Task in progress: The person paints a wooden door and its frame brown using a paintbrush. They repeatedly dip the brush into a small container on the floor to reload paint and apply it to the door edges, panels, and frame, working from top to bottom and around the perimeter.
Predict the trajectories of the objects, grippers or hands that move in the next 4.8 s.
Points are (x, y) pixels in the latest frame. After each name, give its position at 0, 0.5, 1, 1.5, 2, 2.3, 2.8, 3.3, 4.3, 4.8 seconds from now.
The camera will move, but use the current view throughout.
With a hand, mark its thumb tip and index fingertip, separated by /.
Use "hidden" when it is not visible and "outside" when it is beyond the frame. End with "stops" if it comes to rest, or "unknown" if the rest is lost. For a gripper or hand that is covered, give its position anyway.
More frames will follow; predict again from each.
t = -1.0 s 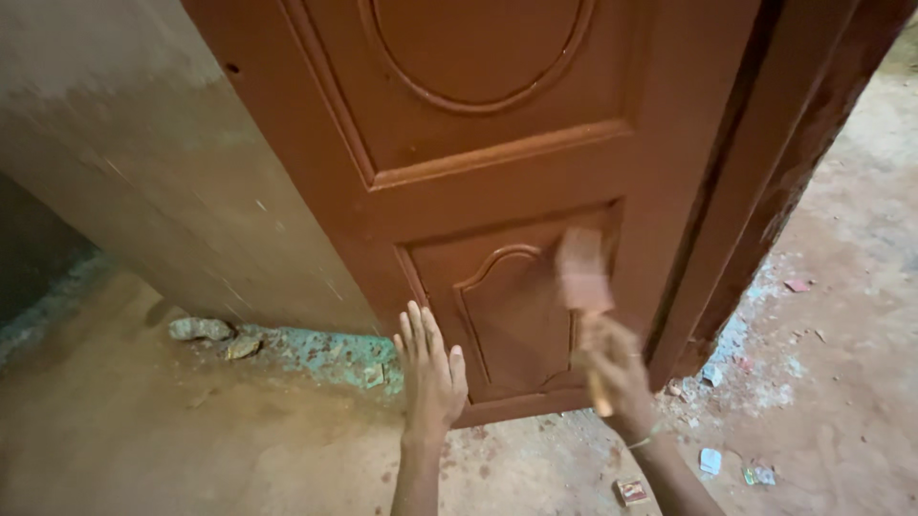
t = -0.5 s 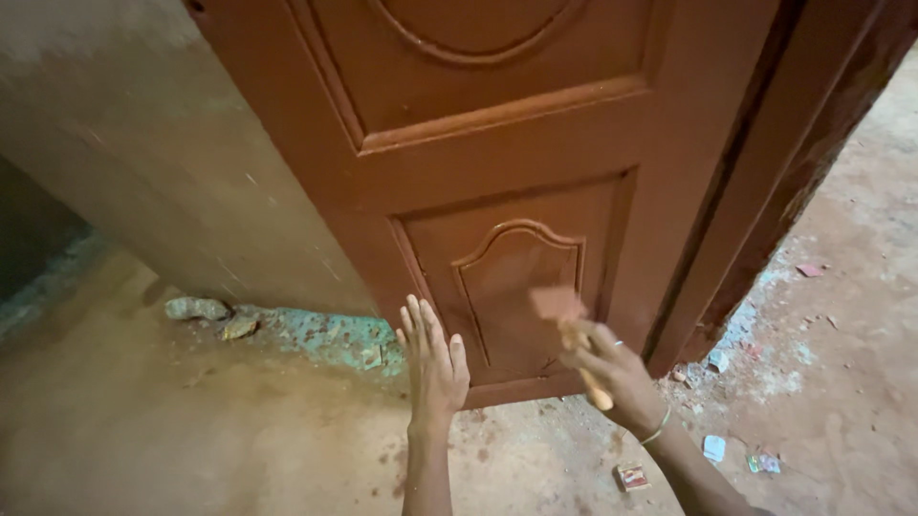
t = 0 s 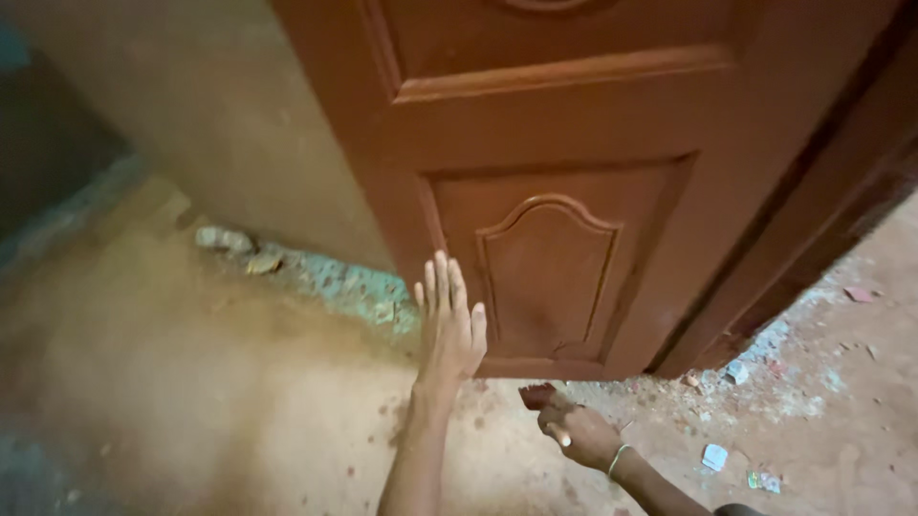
wooden-handled paintbrush: (548, 410) (465, 422) (498, 411) (507, 397) (374, 403) (358, 418) (488, 347) (675, 302) (525, 352) (488, 274)
small white container of brown paint: hidden outside outside (392, 445) (368, 425) stops
left hand: (478, 309)/(449, 265) (332, 481)/(288, 475) outside (376, 445)/(385, 442) (347, 428)/(357, 425) (333, 448)/(309, 427) (349, 389)/(329, 357) (438, 291)/(404, 261) (421, 309)/(406, 287) (411, 309)/(411, 287)
right hand: (537, 419)/(531, 415) (472, 438)/(470, 436) (507, 427)/(504, 425) (509, 406)/(506, 405) (361, 395)/(365, 396) (345, 417)/(349, 412) (514, 357)/(503, 349) (662, 354)/(661, 338) (525, 383)/(508, 359) (485, 321)/(476, 301)

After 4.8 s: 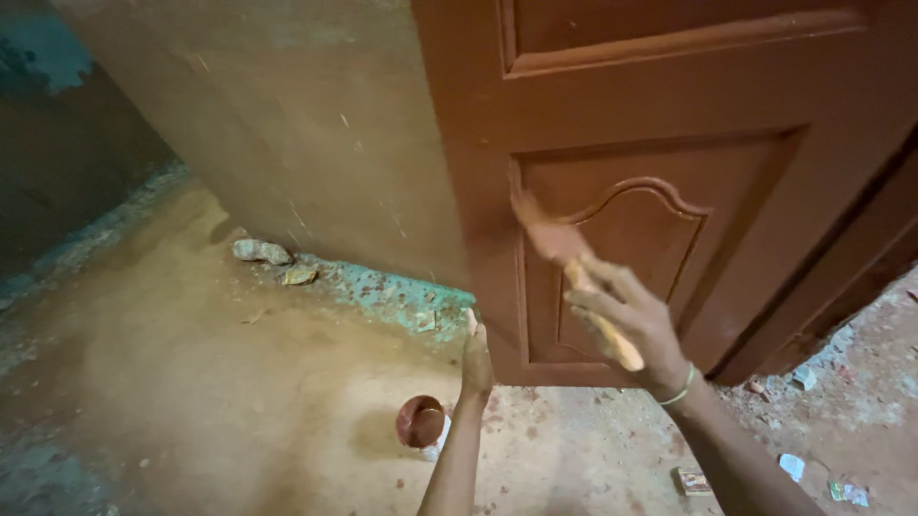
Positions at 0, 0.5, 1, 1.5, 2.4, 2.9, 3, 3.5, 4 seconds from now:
wooden-handled paintbrush: (572, 269) (526, 397) (545, 268) (536, 373) (570, 352) (627, 377) (632, 410) (684, 336) (688, 322)
left hand: (480, 309)/(474, 290) (456, 310)/(446, 291) (456, 314)/(448, 294) (461, 314)/(454, 294) (486, 316)/(471, 295) (545, 321)/(521, 290) (554, 322)/(530, 291) (575, 325)/(550, 289) (574, 324)/(548, 287)
right hand: (569, 315)/(560, 296) (515, 403)/(506, 390) (533, 301)/(533, 291) (523, 381)/(512, 363) (559, 359)/(549, 359) (611, 399)/(603, 388) (616, 409)/(613, 405) (679, 375)/(662, 355) (676, 368)/(672, 356)

